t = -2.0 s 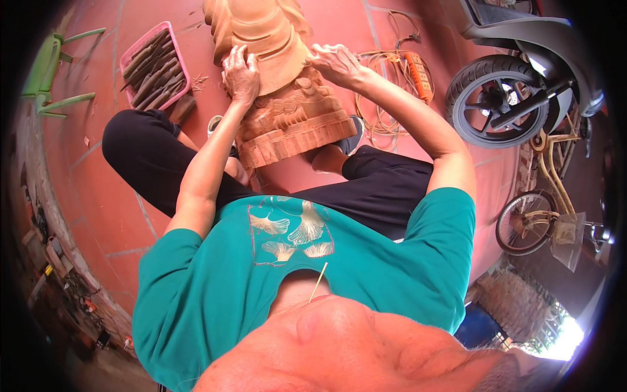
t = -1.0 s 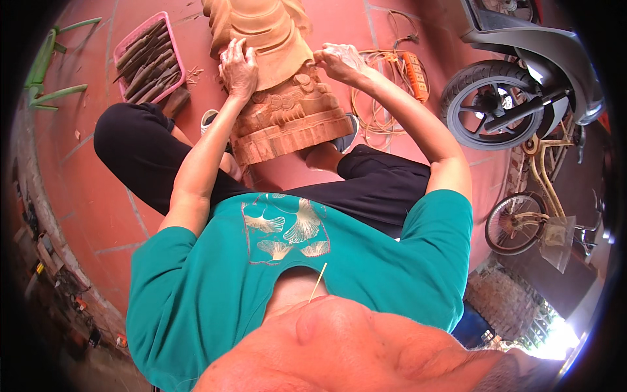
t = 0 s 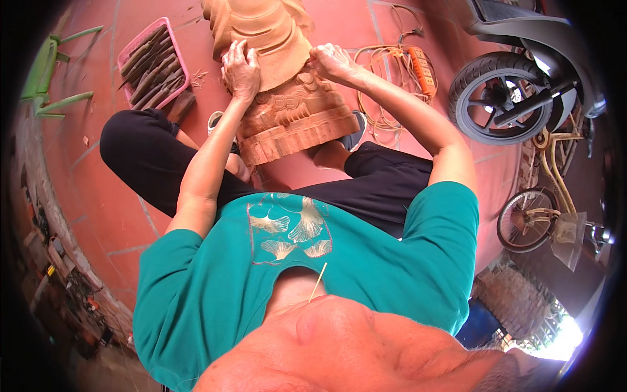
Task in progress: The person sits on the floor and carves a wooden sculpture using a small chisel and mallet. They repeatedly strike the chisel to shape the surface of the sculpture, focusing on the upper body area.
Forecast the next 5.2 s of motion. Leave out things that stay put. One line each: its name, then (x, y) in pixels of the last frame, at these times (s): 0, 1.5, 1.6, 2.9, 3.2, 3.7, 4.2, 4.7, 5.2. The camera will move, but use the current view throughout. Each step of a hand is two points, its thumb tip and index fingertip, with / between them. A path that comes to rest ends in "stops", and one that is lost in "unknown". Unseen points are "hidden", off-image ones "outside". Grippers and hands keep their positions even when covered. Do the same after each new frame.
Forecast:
small dark-handled chisel: (310, 61) (310, 60) (308, 61) (316, 65) (338, 65) (341, 68) (332, 66) (338, 62) (333, 63)
right hand: (313, 62)/(315, 60) (310, 63)/(315, 60) (309, 63)/(313, 61) (315, 69)/(325, 65) (333, 73)/(344, 70) (337, 72)/(348, 71) (327, 72)/(337, 69) (334, 66)/(342, 65) (327, 74)/(339, 69)

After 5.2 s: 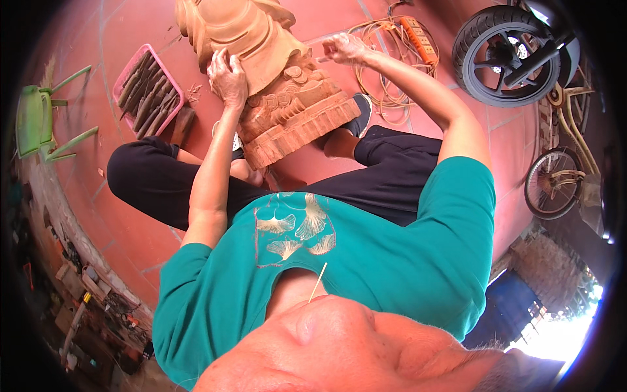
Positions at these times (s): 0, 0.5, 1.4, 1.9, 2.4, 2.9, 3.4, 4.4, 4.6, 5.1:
small dark-handled chisel: (324, 50) (321, 49) (311, 54) (310, 53) (331, 53) (282, 39) (219, 65) (139, 120) (139, 120) (144, 116)
left hand: (233, 56)/(224, 50) (234, 55)/(225, 49) (233, 57)/(225, 50) (236, 54)/(226, 48) (236, 53)/(227, 46) (238, 52)/(229, 46) (254, 45)/(250, 32) (148, 126)/(147, 122) (150, 124)/(146, 122) (161, 125)/(155, 121)
right hand: (320, 62)/(332, 55) (323, 57)/(329, 52) (311, 66)/(318, 58) (314, 65)/(316, 59) (326, 57)/(333, 51) (288, 37)/(290, 32) (222, 40)/(216, 32) (292, 38)/(279, 26) (270, 32)/(264, 14) (261, 34)/(258, 21)

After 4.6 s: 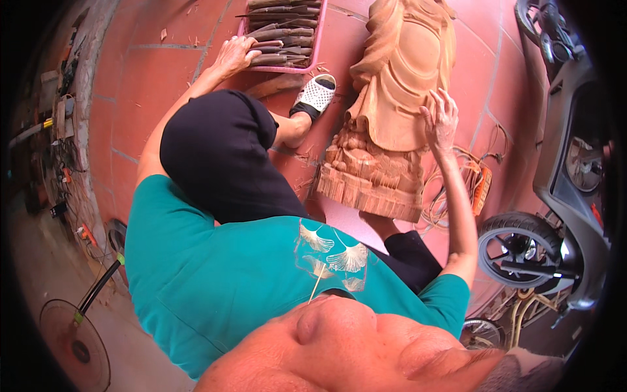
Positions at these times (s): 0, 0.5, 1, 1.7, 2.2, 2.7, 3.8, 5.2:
small dark-handled chisel: (265, 45) (274, 47) (289, 49) (289, 49) (289, 49) (289, 49) hidden hidden
thin-bladed carving chisel: hidden hidden hidden hidden hidden (280, 23) (286, 33) (354, 78)
left hand: (257, 50)/(254, 43) (265, 62)/(263, 53) (283, 61)/(282, 50) (295, 45)/(295, 43) (292, 46)/(294, 42) (279, 20)/(277, 18) (292, 25)/(294, 28) (343, 85)/(358, 74)

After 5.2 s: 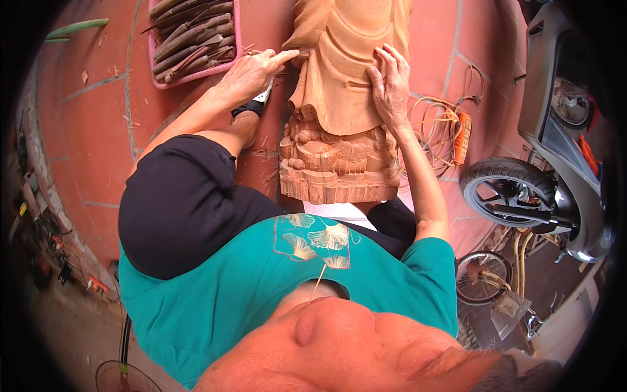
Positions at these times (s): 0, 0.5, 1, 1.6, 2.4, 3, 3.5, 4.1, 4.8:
thin-bladed carving chisel: (290, 56) (296, 52) (292, 58) (295, 53) (291, 56) (291, 59) (290, 82) (292, 81) (242, 67)
left hand: (279, 68)/(294, 50) (269, 64)/(294, 47) (287, 71)/(297, 56) (282, 63)/(300, 48) (267, 64)/(291, 49) (286, 74)/(295, 63) (276, 85)/(289, 75) (276, 81)/(288, 69) (241, 70)/(242, 62)

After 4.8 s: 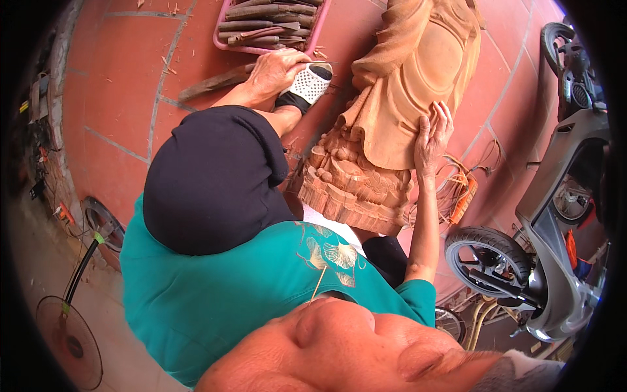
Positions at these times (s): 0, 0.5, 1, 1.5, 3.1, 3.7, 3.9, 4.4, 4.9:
thin-bladed carving chisel: (307, 63) (274, 41) hidden hidden hidden hidden hidden hidden hidden
wooden-handled carving chisel: hidden hidden hidden (266, 31) (167, 26) (318, 88) (319, 99) (316, 93) (325, 82)
left hand: (305, 65)/(308, 59) (278, 47)/(283, 40) (276, 39)/(286, 32) (254, 33)/(256, 27) (202, 13)/(209, 12) (349, 85)/(347, 85) (348, 99)/(343, 95) (352, 96)/(352, 92) (350, 86)/(344, 87)
right hand: (424, 115)/(436, 104) (424, 114)/(435, 103) (423, 114)/(436, 103) (425, 114)/(436, 103) (437, 90)/(447, 86) (427, 72)/(438, 69) (427, 74)/(437, 72) stops

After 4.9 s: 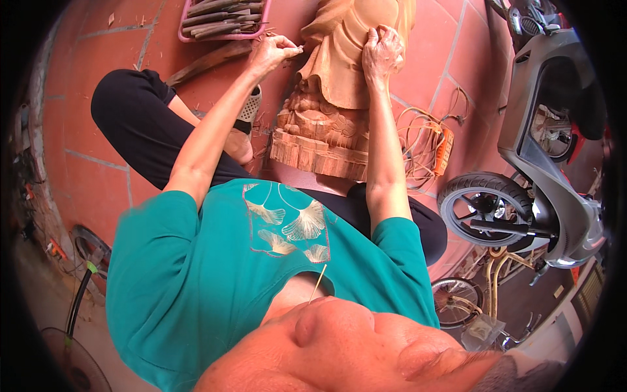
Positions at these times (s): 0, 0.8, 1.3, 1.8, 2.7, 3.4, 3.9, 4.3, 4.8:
wooden-handled carving chisel: (279, 55) (273, 69) (274, 69) (279, 59) (277, 61) (273, 66) (273, 67) (274, 67) (278, 63)
left hand: (303, 54)/(298, 57) (307, 63)/(302, 62) (309, 63)/(305, 63) (315, 52)/(311, 51) (315, 49)/(310, 49) (312, 60)/(305, 59) (311, 60)/(304, 60) (311, 61)/(305, 60) (313, 54)/(310, 53)

